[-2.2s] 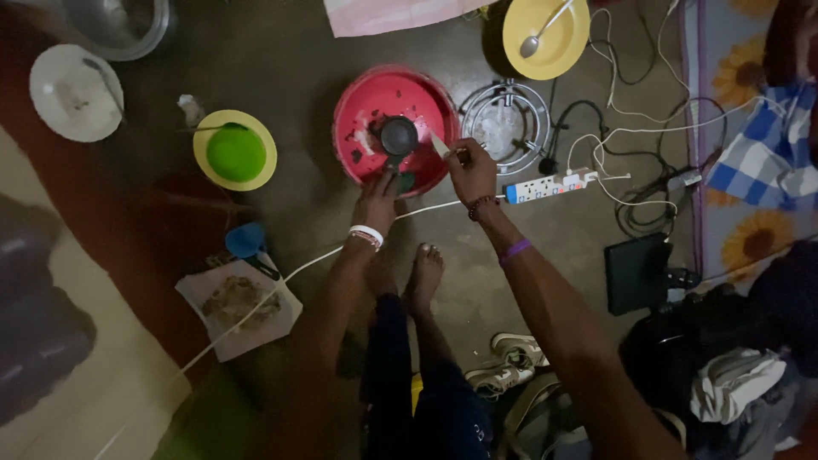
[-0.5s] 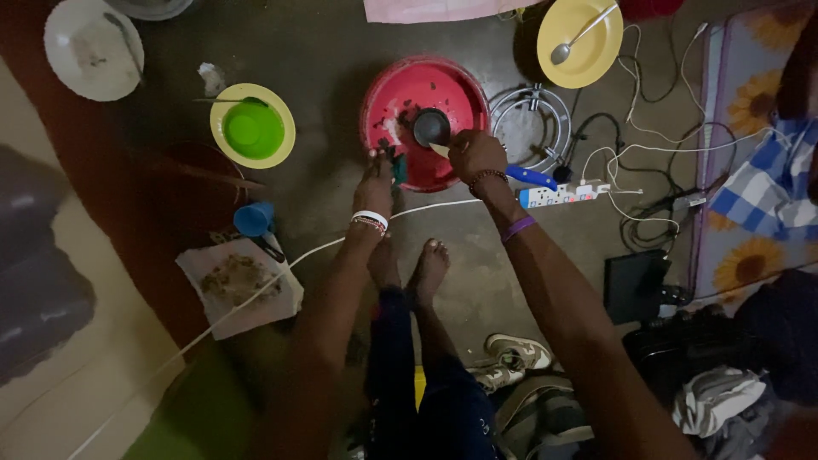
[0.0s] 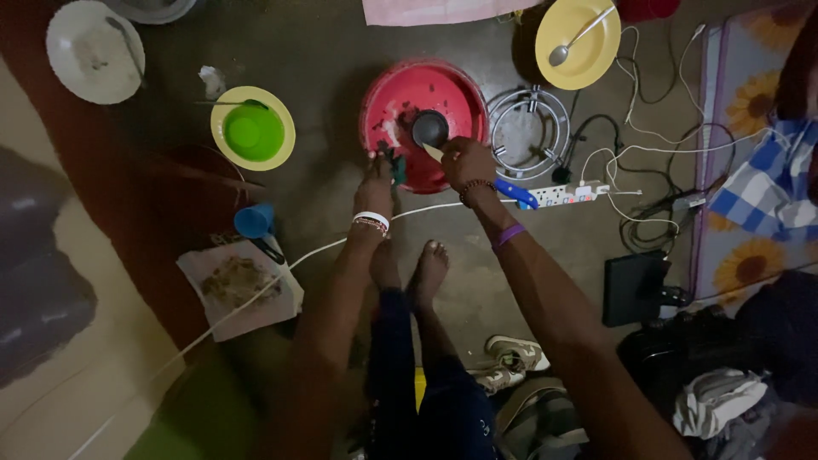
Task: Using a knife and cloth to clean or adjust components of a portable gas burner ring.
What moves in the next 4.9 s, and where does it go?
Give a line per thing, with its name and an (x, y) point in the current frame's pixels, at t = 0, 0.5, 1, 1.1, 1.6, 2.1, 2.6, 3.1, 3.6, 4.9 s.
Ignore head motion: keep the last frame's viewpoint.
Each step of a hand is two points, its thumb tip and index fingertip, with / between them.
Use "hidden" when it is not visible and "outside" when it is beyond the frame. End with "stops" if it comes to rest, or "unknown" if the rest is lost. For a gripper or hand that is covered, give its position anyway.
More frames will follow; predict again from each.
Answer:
blue-handled knife: (483, 178) (471, 183) (467, 186) (466, 185) (482, 183) (483, 198) (462, 159) (473, 167) (476, 213) (485, 223)
dark green cloth: (394, 166) (393, 163) (392, 164) (393, 165) (393, 169) (410, 132) (442, 164) (448, 182) (453, 176) (466, 189)
left hand: (380, 186)/(379, 151) (383, 175)/(380, 151) (384, 176)/(380, 152) (384, 182)/(380, 152) (382, 178)/(380, 155) (404, 144)/(401, 123) (431, 178)/(437, 154) (451, 181)/(438, 169) (464, 190)/(458, 172) (455, 183)/(479, 174)
right hand: (450, 152)/(446, 148) (442, 154)/(442, 150) (438, 153)/(441, 150) (438, 152)/(441, 147) (451, 153)/(448, 149) (461, 161)/(462, 157) (466, 163)/(468, 161) (484, 172)/(475, 179) (486, 183)/(479, 186) (504, 182)/(497, 187)

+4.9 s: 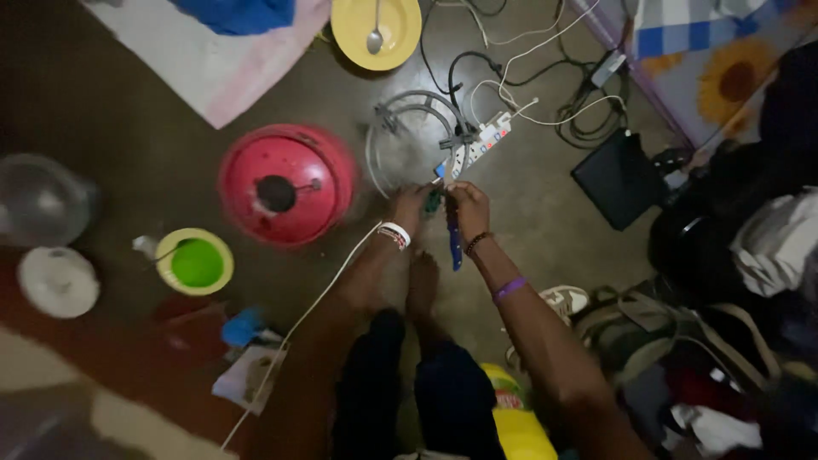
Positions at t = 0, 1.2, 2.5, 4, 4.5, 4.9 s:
blue-handled knife: (454, 227) outside outside outside outside outside
dark green cloth: (432, 201) (323, 433) outside outside outside outside
metal burner ring (pot support): (417, 144) outside outside outside outside outside
left hand: (420, 200)/(436, 182) (334, 446)/(311, 403) outside outside/(105, 428) outside/(122, 413) outside/(61, 410)
right hand: (452, 184)/(448, 191) (315, 436)/(319, 435) outside outside outside outside

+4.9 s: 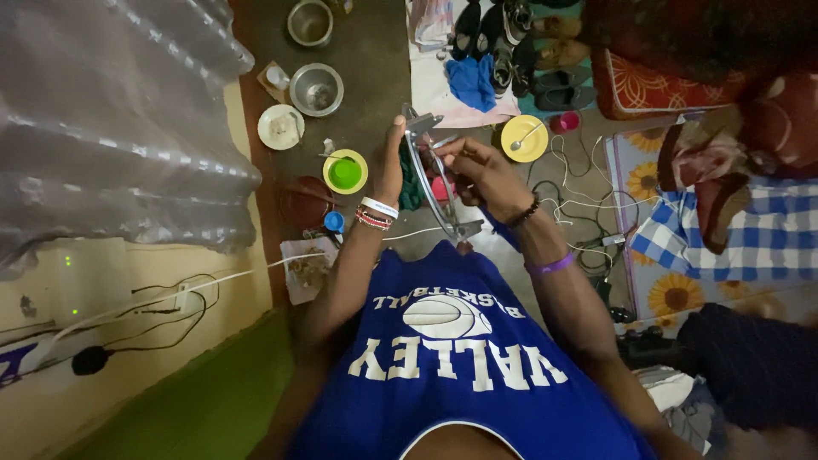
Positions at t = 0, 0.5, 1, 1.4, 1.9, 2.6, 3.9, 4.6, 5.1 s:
blue-handled knife: (442, 160) (485, 186) (439, 158) (483, 182) (495, 170) (502, 169) stops
metal burner ring (pot support): (433, 174) (434, 178) (431, 171) (426, 163) (418, 165) stops
left hand: (395, 119)/(422, 128) (394, 130)/(405, 117) (399, 128)/(422, 129) (404, 141)/(417, 130) (398, 140)/(421, 146) (400, 141)/(424, 151) (405, 143)/(423, 152) stops
right hand: (449, 158)/(441, 159) (442, 159)/(442, 150) (447, 161)/(436, 158) (448, 169)/(448, 154) (444, 174)/(443, 159) (446, 174)/(445, 159) (449, 179)/(447, 163) stops

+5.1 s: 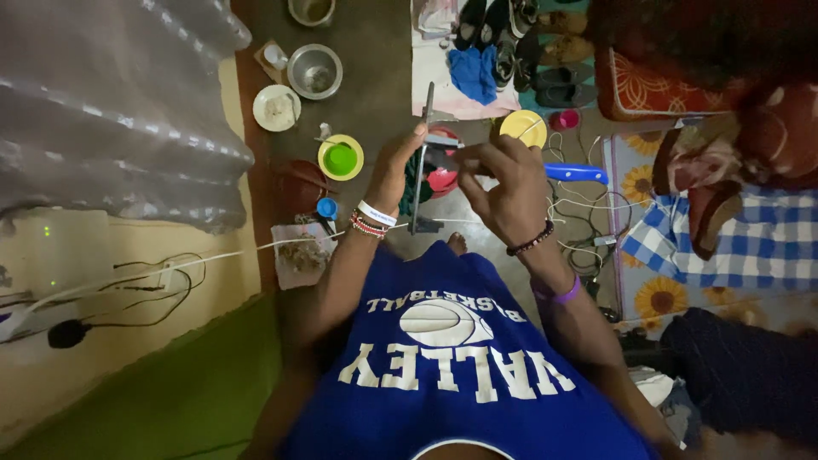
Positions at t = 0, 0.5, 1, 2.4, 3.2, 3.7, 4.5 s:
left hand: (416, 128)/(433, 146) (418, 129)/(435, 144) (421, 128)/(430, 152) (430, 121)/(448, 136) (420, 130)/(427, 155) stops
right hand: (463, 172)/(460, 157) (460, 173)/(460, 159) (458, 173)/(458, 161) (475, 177)/(475, 167) (465, 186)/(464, 180) (458, 189)/(458, 184) (463, 189)/(465, 183)

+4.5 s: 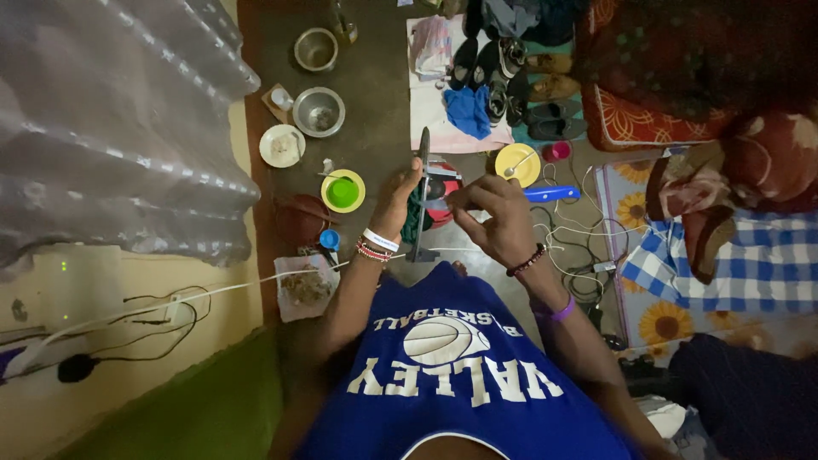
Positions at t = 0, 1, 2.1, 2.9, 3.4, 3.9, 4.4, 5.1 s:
blue-handled knife: (509, 198) (510, 199) (532, 182) (538, 175) (534, 179) (536, 177) (531, 177) (529, 180)
metal burner ring (pot support): (421, 193) (426, 187) (413, 187) (403, 186) (404, 187) (405, 189) stops
left hand: (414, 163)/(422, 185) (421, 167)/(437, 171) (424, 185)/(430, 172) (429, 189)/(436, 180) (430, 190)/(436, 179) (428, 189)/(436, 178) (424, 185)/(433, 174) (421, 182)/(431, 177)
right hand: (455, 210)/(457, 204) (470, 192)/(473, 184) (478, 195)/(473, 184) stops

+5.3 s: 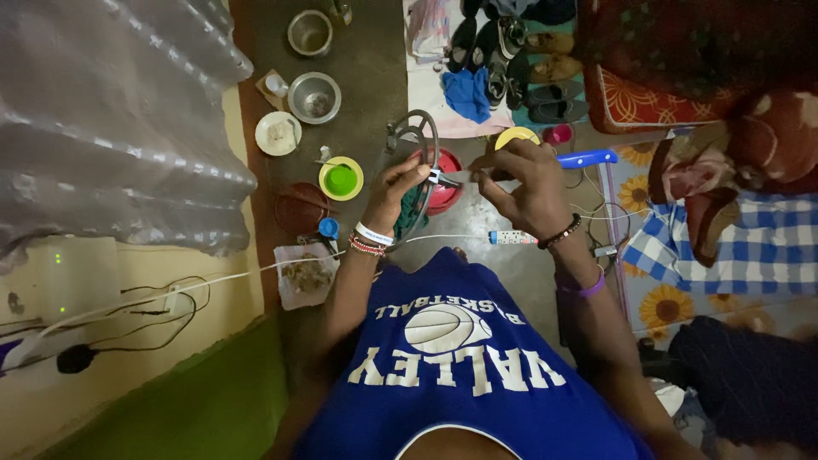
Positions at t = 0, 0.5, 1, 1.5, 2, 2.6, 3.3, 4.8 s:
dark green cloth: (412, 211) (413, 212) (413, 212) (413, 212) (415, 213) (421, 215) (421, 212) (436, 166)
left hand: (422, 169)/(433, 161) (422, 170)/(433, 161) (420, 169)/(430, 162) (427, 171)/(437, 160) (425, 170)/(435, 159) (432, 174)/(436, 162) (433, 176)/(436, 166) (407, 153)/(425, 154)
right hand: (479, 182)/(475, 170) (480, 181)/(477, 170) (477, 184)/(473, 175) (479, 184)/(479, 175) (479, 182)/(475, 170) (478, 182)/(477, 168) (474, 178)/(478, 166) (440, 179)/(448, 143)

